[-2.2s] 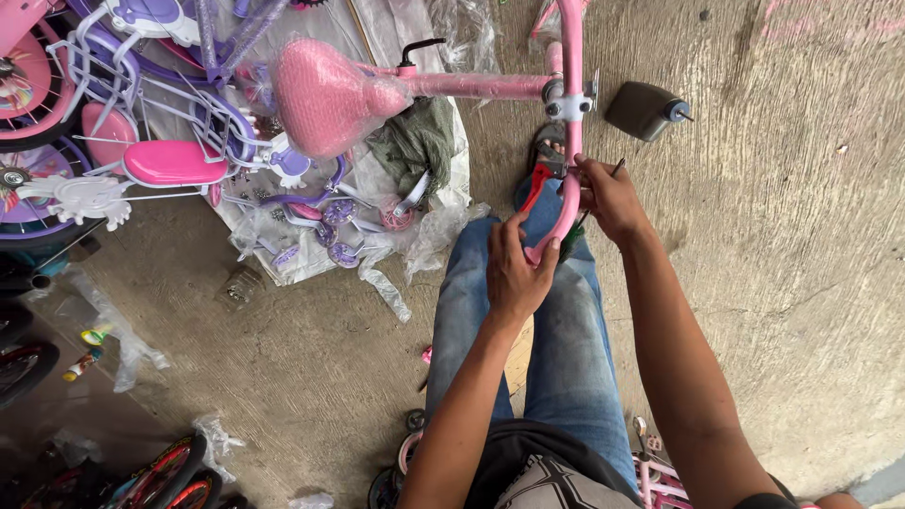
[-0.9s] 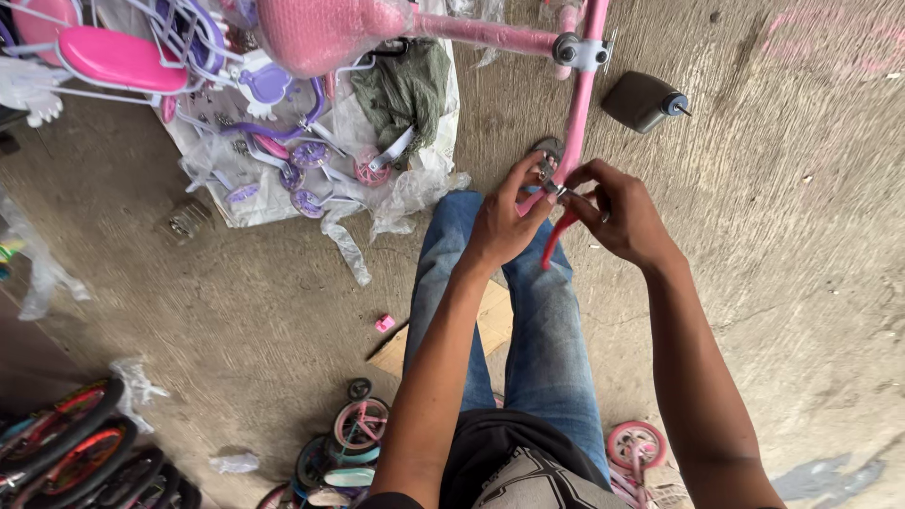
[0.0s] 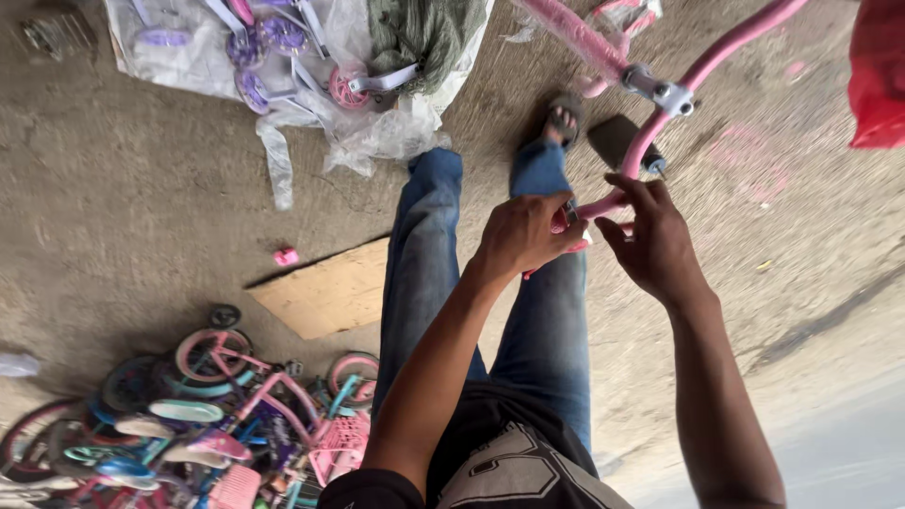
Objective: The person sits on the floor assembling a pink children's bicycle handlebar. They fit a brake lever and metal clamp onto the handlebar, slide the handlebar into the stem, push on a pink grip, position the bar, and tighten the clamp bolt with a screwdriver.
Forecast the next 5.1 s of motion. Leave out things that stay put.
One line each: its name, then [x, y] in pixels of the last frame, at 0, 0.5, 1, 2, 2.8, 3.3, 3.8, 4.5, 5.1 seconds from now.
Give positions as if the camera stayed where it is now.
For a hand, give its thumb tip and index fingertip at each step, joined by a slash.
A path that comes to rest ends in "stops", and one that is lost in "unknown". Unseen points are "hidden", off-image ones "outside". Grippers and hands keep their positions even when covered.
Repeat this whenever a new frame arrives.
pink bicycle handlebar: [674, 99] [655, 115] [636, 138] [632, 140] [625, 144] [621, 147] [611, 151] stops
red brake lever with clamp: [573, 243] [546, 249] [545, 251] stops
pink handlebar grip: hidden [542, 230] [516, 241] stops
green and black screwdriver: hidden hidden [584, 219] [699, 233] [713, 173] [607, 117] [609, 101] [590, 92] [623, 83]
left hand: [586, 231]/[567, 213] [556, 237]/[523, 211] [573, 250]/[570, 222] [561, 230]/[557, 213] [561, 232]/[556, 215] [562, 235]/[558, 219] [562, 233]/[558, 219] [569, 230]/[564, 212] [567, 232]/[563, 213]
right hand: [600, 222]/[607, 181] [578, 228]/[556, 208] [572, 226]/[555, 209] [651, 168]/[645, 175] [742, 210]/[713, 178] [640, 126]/[597, 121] [639, 92]/[595, 94] [628, 83]/[583, 73] [671, 61]/[623, 59]

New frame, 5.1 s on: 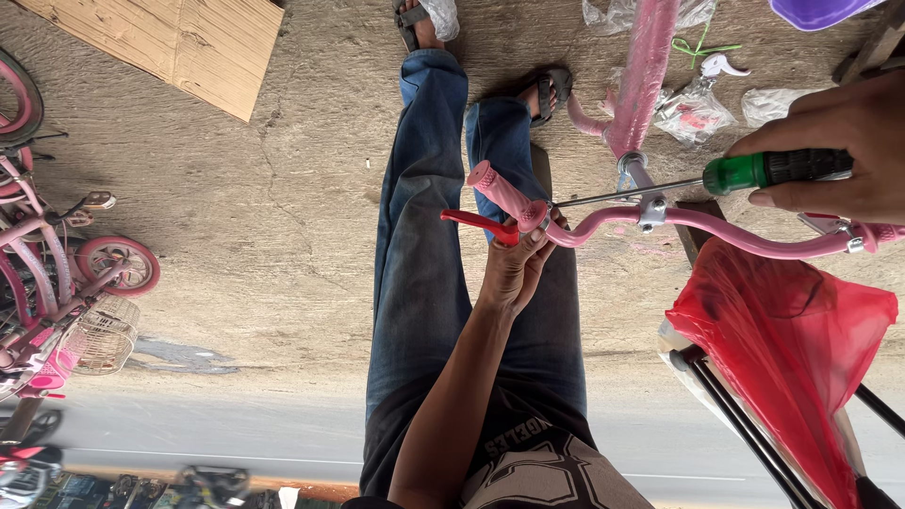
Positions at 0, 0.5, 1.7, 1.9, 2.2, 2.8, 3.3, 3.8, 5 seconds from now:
green and black screwdriver: [714, 178] [712, 179] [716, 148] [717, 155] [717, 151] [707, 142] [706, 134] [710, 142] [700, 126]
right hand: [767, 209]/[736, 164] [766, 207]/[732, 160] [786, 153]/[806, 90] [783, 130]/[797, 105] [791, 129]/[791, 103] [773, 131]/[779, 71] [772, 116]/[775, 74] [793, 103]/[790, 91] [768, 92]/[766, 43]

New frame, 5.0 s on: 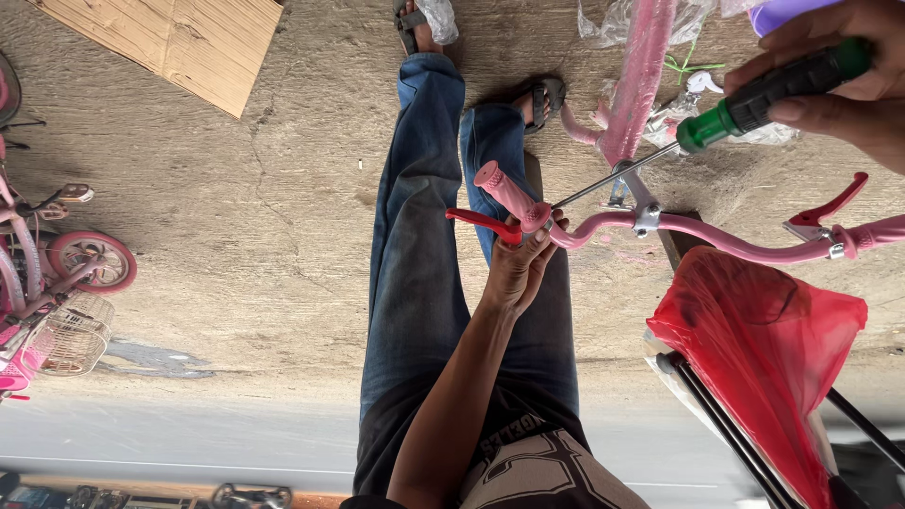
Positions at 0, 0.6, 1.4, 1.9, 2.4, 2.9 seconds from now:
green and black screwdriver: [699, 133] [704, 137] [710, 138] [712, 148] [695, 148] [694, 149]
left hand: [543, 231]/[541, 207] [542, 231]/[541, 207] [541, 229]/[542, 207] [540, 229]/[541, 207] [535, 230]/[535, 210] [520, 227]/[527, 211]
right hand: [764, 102]/[762, 57] [787, 79]/[806, 20] [832, 102]/[838, 44] [853, 105]/[832, 76] [784, 88]/[825, 67] [822, 102]/[803, 77]

